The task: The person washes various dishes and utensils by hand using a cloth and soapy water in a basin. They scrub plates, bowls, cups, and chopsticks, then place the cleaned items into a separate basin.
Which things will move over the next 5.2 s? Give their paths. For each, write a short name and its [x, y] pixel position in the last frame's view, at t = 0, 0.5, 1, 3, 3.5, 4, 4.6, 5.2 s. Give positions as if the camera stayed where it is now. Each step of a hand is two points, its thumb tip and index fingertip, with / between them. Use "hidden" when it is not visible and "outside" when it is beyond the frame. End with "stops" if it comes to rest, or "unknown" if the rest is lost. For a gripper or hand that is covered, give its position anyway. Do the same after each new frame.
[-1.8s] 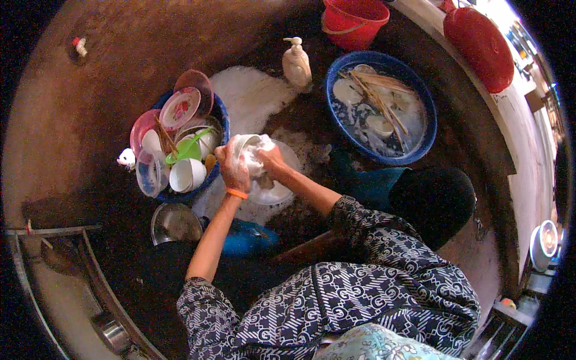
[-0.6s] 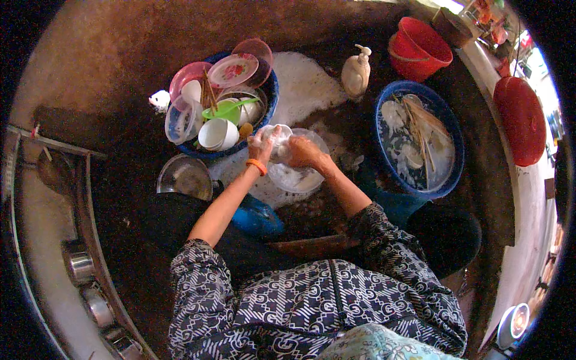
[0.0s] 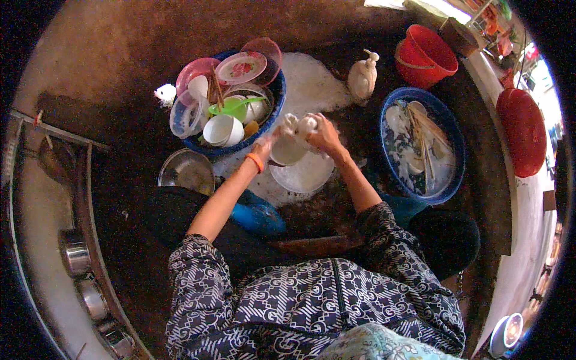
small white bowl: [287, 148] [268, 129] [282, 142] [287, 132] [294, 120] [265, 119] [240, 110] [243, 111]
soapy white dishcloth: [301, 127] [295, 129] [288, 116] [302, 133] [302, 137] [300, 147] [303, 165] [303, 165]
left hand: [279, 132]/[283, 133] [271, 129]/[278, 126] [294, 156]/[297, 138] [289, 132]/[286, 120] [293, 125]/[286, 109] [258, 113]/[256, 113] [239, 115]/[228, 112] [244, 110]/[226, 93]
right hand: [302, 134]/[305, 120] [283, 139]/[291, 119] [289, 126]/[291, 112] [302, 133]/[304, 126] [293, 134]/[294, 124] [302, 141]/[307, 135] [373, 102]/[382, 99] [404, 145]/[407, 144]

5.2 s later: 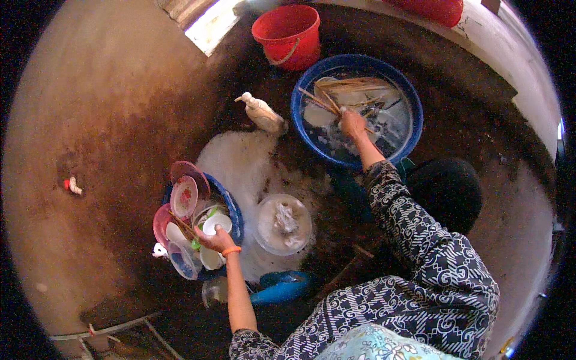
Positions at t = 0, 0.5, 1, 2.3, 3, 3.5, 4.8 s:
small white bowl: [217, 226] [220, 229] [220, 228] [228, 231] [222, 229] stops
bundle of wooden chopsticks: [347, 97] [347, 97] [356, 109] [360, 143] [279, 118] [259, 220] [259, 229]
left hand: [216, 226]/[195, 226] [220, 233]/[201, 232] [222, 229]/[205, 226] [228, 229]/[214, 225] [238, 211]/[228, 206] [282, 219]/[259, 206] [266, 225]/[258, 218]
right hand: [345, 121]/[347, 118] [364, 87]/[364, 70] [360, 109]/[359, 103] [360, 146]/[359, 138] [272, 129]/[270, 115] [269, 230]/[265, 220] [245, 242]/[237, 217]

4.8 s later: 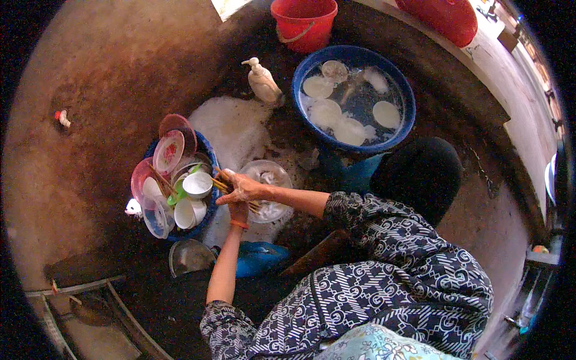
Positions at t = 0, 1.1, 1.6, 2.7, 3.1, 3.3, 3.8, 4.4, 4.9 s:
soapy white dishcloth: [267, 178] [274, 176] [225, 177] [223, 168] [248, 145] [269, 119] [226, 173] [280, 104] [231, 156]
bundle of wooden chopsticks: [233, 193] [211, 170] [225, 162] [235, 159] [251, 178] [256, 169] [232, 161] [266, 165] [225, 171]
left hand: [241, 190]/[234, 181] [227, 177]/[226, 178] [234, 183]/[237, 183] [239, 183]/[235, 180] [249, 193]/[240, 183] [251, 204]/[242, 194] [249, 180]/[243, 173] [272, 201]/[269, 200] [243, 183]/[244, 183]
right hand: [218, 203]/[214, 175] [279, 186]/[269, 179] [233, 182]/[226, 168] [224, 158]/[224, 157] [246, 138]/[246, 132] [264, 112]/[263, 110] [224, 179]/[228, 158] [271, 94]/[270, 93] [225, 161]/[227, 148]

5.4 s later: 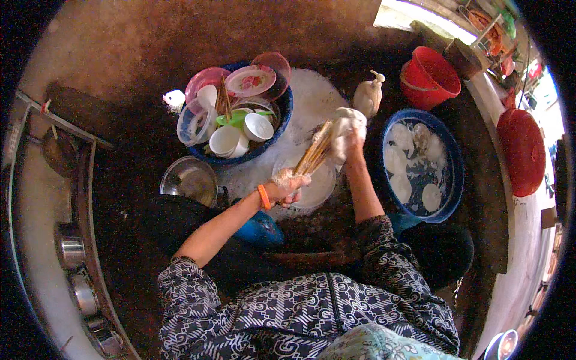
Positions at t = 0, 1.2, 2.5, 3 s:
soapy white dishcloth: [347, 129] [290, 158] [292, 155] [336, 134]
bundle of wooden chopsticks: [313, 155] [290, 168] [292, 137] [301, 153]
left hand: [309, 180]/[307, 180] [276, 149]/[284, 141] [286, 157]/[286, 160] [291, 175]/[288, 181]
right hand: [351, 113]/[348, 108] [285, 168]/[281, 154] [287, 152]/[286, 143] [336, 125]/[335, 120]

